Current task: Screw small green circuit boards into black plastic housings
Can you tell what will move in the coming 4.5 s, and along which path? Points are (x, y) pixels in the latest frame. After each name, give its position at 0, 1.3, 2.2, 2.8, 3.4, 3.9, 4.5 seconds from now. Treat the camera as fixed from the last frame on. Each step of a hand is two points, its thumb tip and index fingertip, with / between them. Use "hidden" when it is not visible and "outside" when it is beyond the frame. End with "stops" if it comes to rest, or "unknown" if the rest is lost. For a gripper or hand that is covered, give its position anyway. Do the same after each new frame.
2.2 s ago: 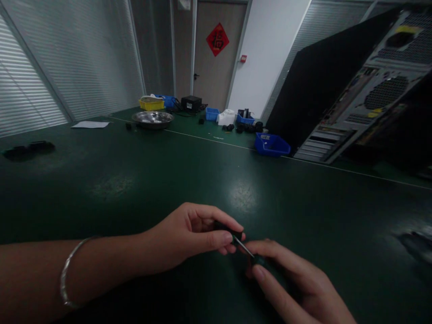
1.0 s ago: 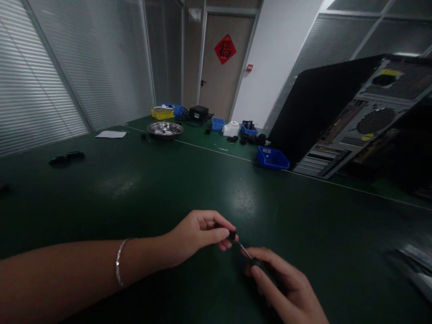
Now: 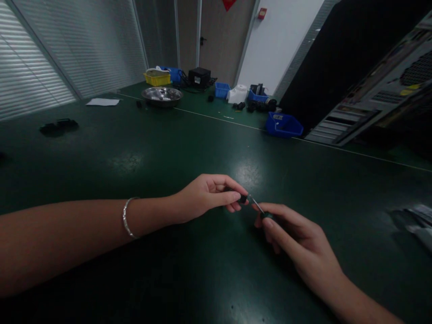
green-handled screwdriver: (267, 217) hidden (283, 203) (281, 202) (278, 210) (273, 207) (273, 209)
black plastic housing: (242, 198) (242, 188) (245, 201) (248, 202) (242, 188) (241, 190) (242, 192)
left hand: (241, 196)/(249, 194) (245, 185)/(249, 187) (245, 198)/(252, 196) (249, 202)/(254, 196) (248, 197)/(251, 186) (248, 200)/(251, 189) (251, 202)/(253, 193)

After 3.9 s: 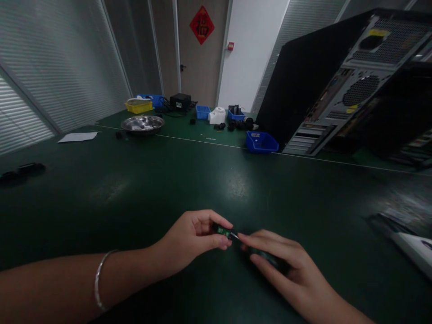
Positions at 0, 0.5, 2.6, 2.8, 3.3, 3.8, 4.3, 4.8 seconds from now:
green-handled screwdriver: (255, 251) (255, 253) (254, 261) (255, 260) (255, 261) (254, 265) (255, 268) (258, 272)
black plastic housing: (223, 232) (224, 235) (226, 239) (225, 235) (224, 235) (222, 240) (224, 244) (224, 247)
small green circuit board: (224, 232) (225, 236) (228, 240) (227, 236) (225, 236) (224, 241) (225, 244) (226, 245)
left hand: (230, 245)/(233, 229) (232, 248)/(234, 235) (224, 243)/(239, 233) (223, 237)/(238, 230) (227, 245)/(237, 235) (232, 252)/(239, 243) (233, 255)/(239, 246) (236, 262)/(241, 252)
right hand: (254, 258)/(235, 233) (254, 260)/(236, 236) (253, 271)/(240, 249) (253, 270)/(240, 248) (253, 271)/(240, 250) (253, 274)/(237, 254) (254, 276)/(238, 258) (255, 278)/(238, 261)

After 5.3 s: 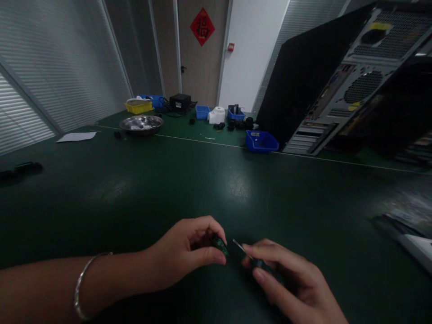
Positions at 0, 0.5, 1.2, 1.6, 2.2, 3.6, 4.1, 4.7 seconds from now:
green-handled screwdriver: (259, 264) (259, 261) (253, 293) (259, 266) (266, 264) (257, 273) (262, 279) outside
black plastic housing: (218, 243) (219, 268) (218, 261) (224, 254) (234, 270) (231, 272) (233, 267) (227, 255)
small green circuit board: (221, 247) (238, 296) (238, 296) (244, 272) (248, 269) (236, 277) hidden hidden
left hand: (229, 262)/(227, 249) (233, 292)/(239, 268) (226, 291)/(232, 258) (226, 284)/(234, 245) (228, 282)/(250, 263) (235, 301)/(248, 273) (239, 294)/(241, 263) (233, 266)/(234, 243)
right hand: (255, 270)/(240, 249) (255, 268)/(241, 250) (244, 311)/(239, 297) (253, 278)/(246, 271) (247, 269)/(246, 265) (239, 287)/(241, 279) (242, 292)/(242, 282) outside

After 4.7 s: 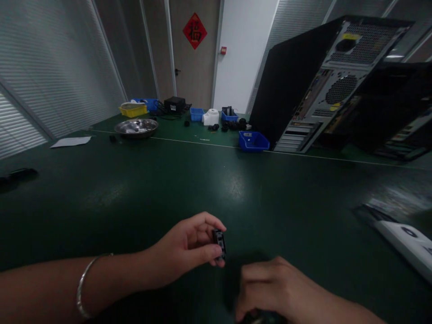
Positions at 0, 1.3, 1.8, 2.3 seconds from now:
black plastic housing: (219, 244) (224, 281) (224, 273) (224, 268)
left hand: (225, 253)/(226, 234) (233, 310)/(239, 275) (233, 292)/(235, 266) (234, 296)/(236, 268)

